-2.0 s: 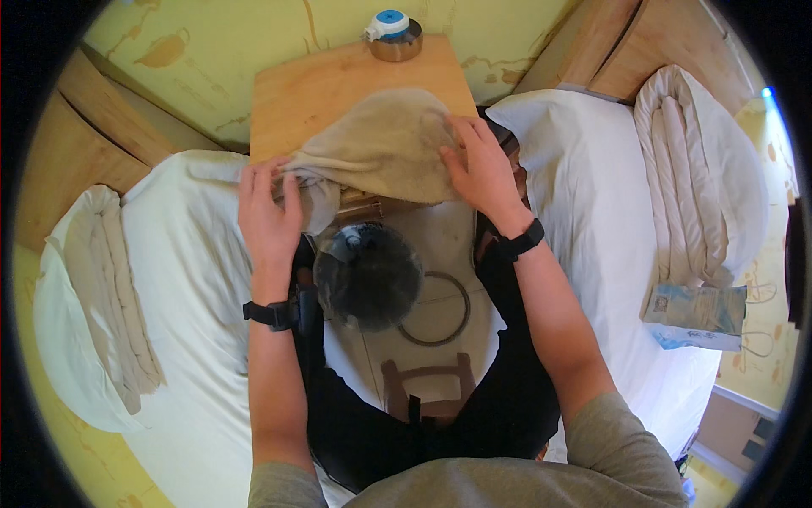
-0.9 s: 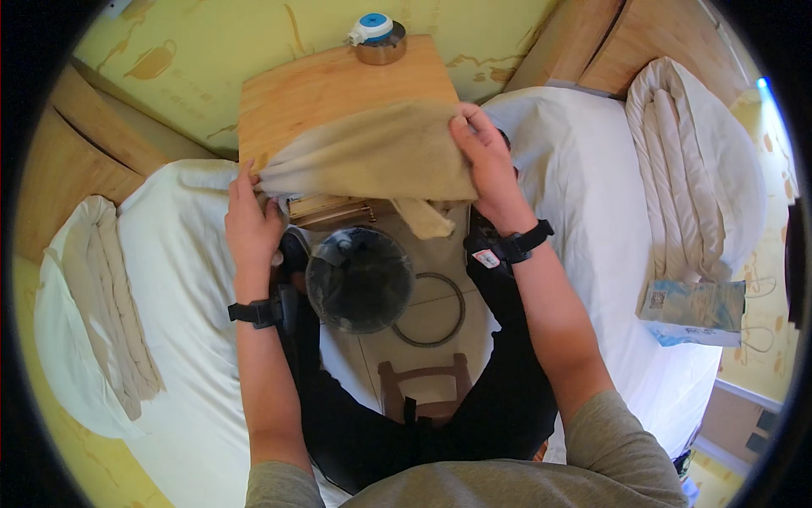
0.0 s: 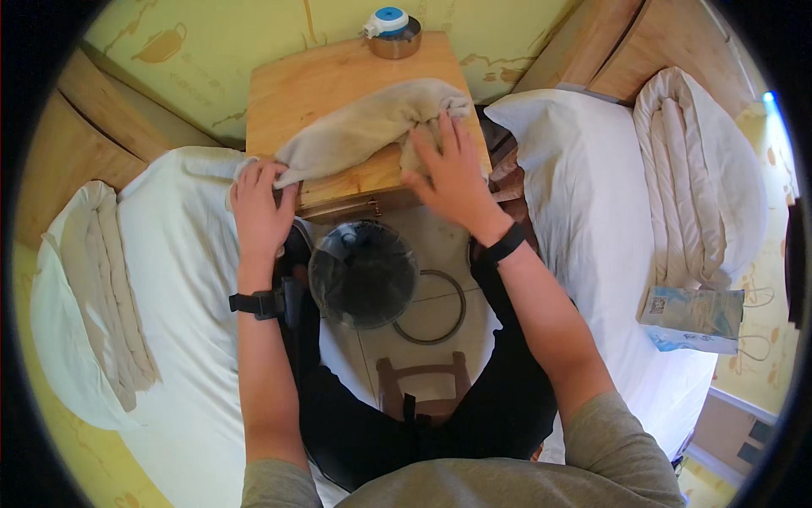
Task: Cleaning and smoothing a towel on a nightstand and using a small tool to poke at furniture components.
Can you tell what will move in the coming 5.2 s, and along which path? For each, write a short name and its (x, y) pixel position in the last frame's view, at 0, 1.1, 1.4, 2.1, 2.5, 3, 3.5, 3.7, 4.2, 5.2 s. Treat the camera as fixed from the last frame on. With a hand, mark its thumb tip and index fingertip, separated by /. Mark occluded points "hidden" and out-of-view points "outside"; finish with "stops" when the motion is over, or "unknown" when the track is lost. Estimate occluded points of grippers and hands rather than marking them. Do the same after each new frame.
beige towel with striped edge: (362, 127) (380, 131) (371, 139) (364, 137) (362, 137) (379, 134) (409, 132) (420, 143) (458, 146) (507, 160)
left hand: (293, 185)/(282, 167) (326, 201)/(320, 178) (314, 200)/(308, 177) (292, 197)/(289, 170) (280, 200)/(279, 169) (276, 200)/(278, 171) (322, 196)/(325, 169) (372, 206)/(387, 183) (422, 178)/(431, 155) (364, 209)/(365, 188)
right hand: (410, 175)/(413, 136) (468, 160)/(449, 126) (431, 180)/(412, 143) (437, 180)/(413, 150) (426, 185)/(409, 152) (473, 150)/(466, 124) (487, 137)/(487, 121) (475, 153)/(474, 136) (473, 169)/(448, 152) (531, 156)/(526, 146)

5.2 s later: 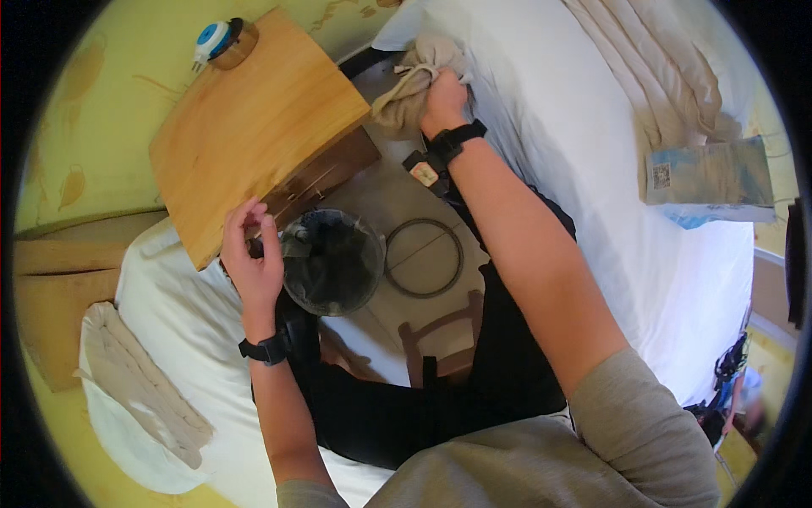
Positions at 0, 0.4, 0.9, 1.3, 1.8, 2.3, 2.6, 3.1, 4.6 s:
beige towel with striped edge: (416, 84) (359, 172) (395, 158) (327, 179) (306, 207) (284, 223) (284, 221) (316, 203) (299, 217)
left hand: (267, 217)/(257, 199) (253, 233)/(252, 220) (262, 228)/(260, 219) (352, 223)/(303, 190) (292, 209)/(295, 206) (255, 233)/(252, 232) (253, 226)/(251, 216) (289, 202)/(284, 195) (260, 219)/(297, 193)
right hand: (438, 67)/(430, 59) (374, 113)/(364, 109) (388, 122)/(374, 134) (350, 159)/(336, 164) (323, 179)/(327, 184) (304, 228)/(306, 198) (293, 223)/(297, 204) (319, 176)/(329, 168) (301, 206)/(313, 196)

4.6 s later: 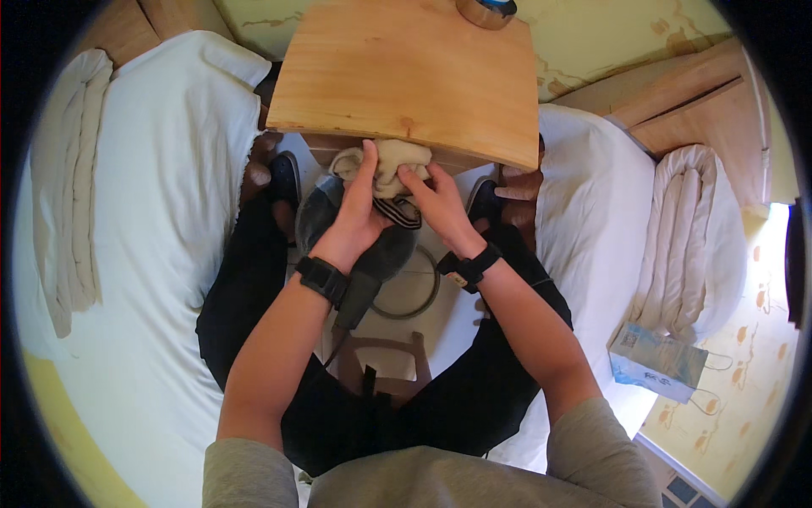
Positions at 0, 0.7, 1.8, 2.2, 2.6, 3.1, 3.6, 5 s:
beige towel with striped edge: (388, 173) (380, 174) (368, 173) (388, 190) (407, 175) (338, 170) (420, 184) (382, 203)
round black trash bin with liner: (358, 231) (364, 235) (360, 305) stops
left hand: (364, 142)/(401, 152) (363, 149)/(378, 148) (355, 151)/(366, 149) (382, 197)/(363, 179) (384, 169)/(373, 170) (313, 156)/(314, 151) (410, 178)/(404, 161) (373, 205)/(363, 188)
right hand: (404, 167)/(406, 166) (416, 187)/(421, 173) (384, 269)/(376, 247) (410, 174)/(387, 180) (450, 175)/(440, 169) (368, 172)/(365, 160) (443, 162)/(430, 158) (381, 177)/(395, 170)

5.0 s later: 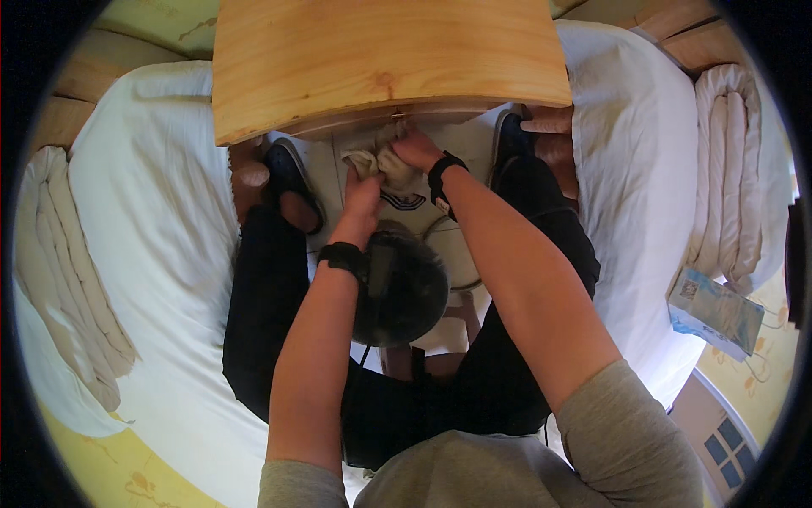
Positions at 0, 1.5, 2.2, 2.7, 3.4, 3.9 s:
beige towel with striped edge: (391, 168) (387, 179) (438, 162) (353, 168) (380, 147) (428, 147)
left hand: (380, 175)/(364, 158) (372, 178)/(376, 172) (416, 175)/(425, 172) (331, 165)/(327, 165) (361, 132)/(343, 135) (410, 135)/(390, 133)
right hand: (382, 140)/(396, 126) (383, 153)/(394, 144) (449, 131)/(467, 129) (376, 144)/(386, 135) (408, 144)/(416, 131) (449, 140)/(455, 134)

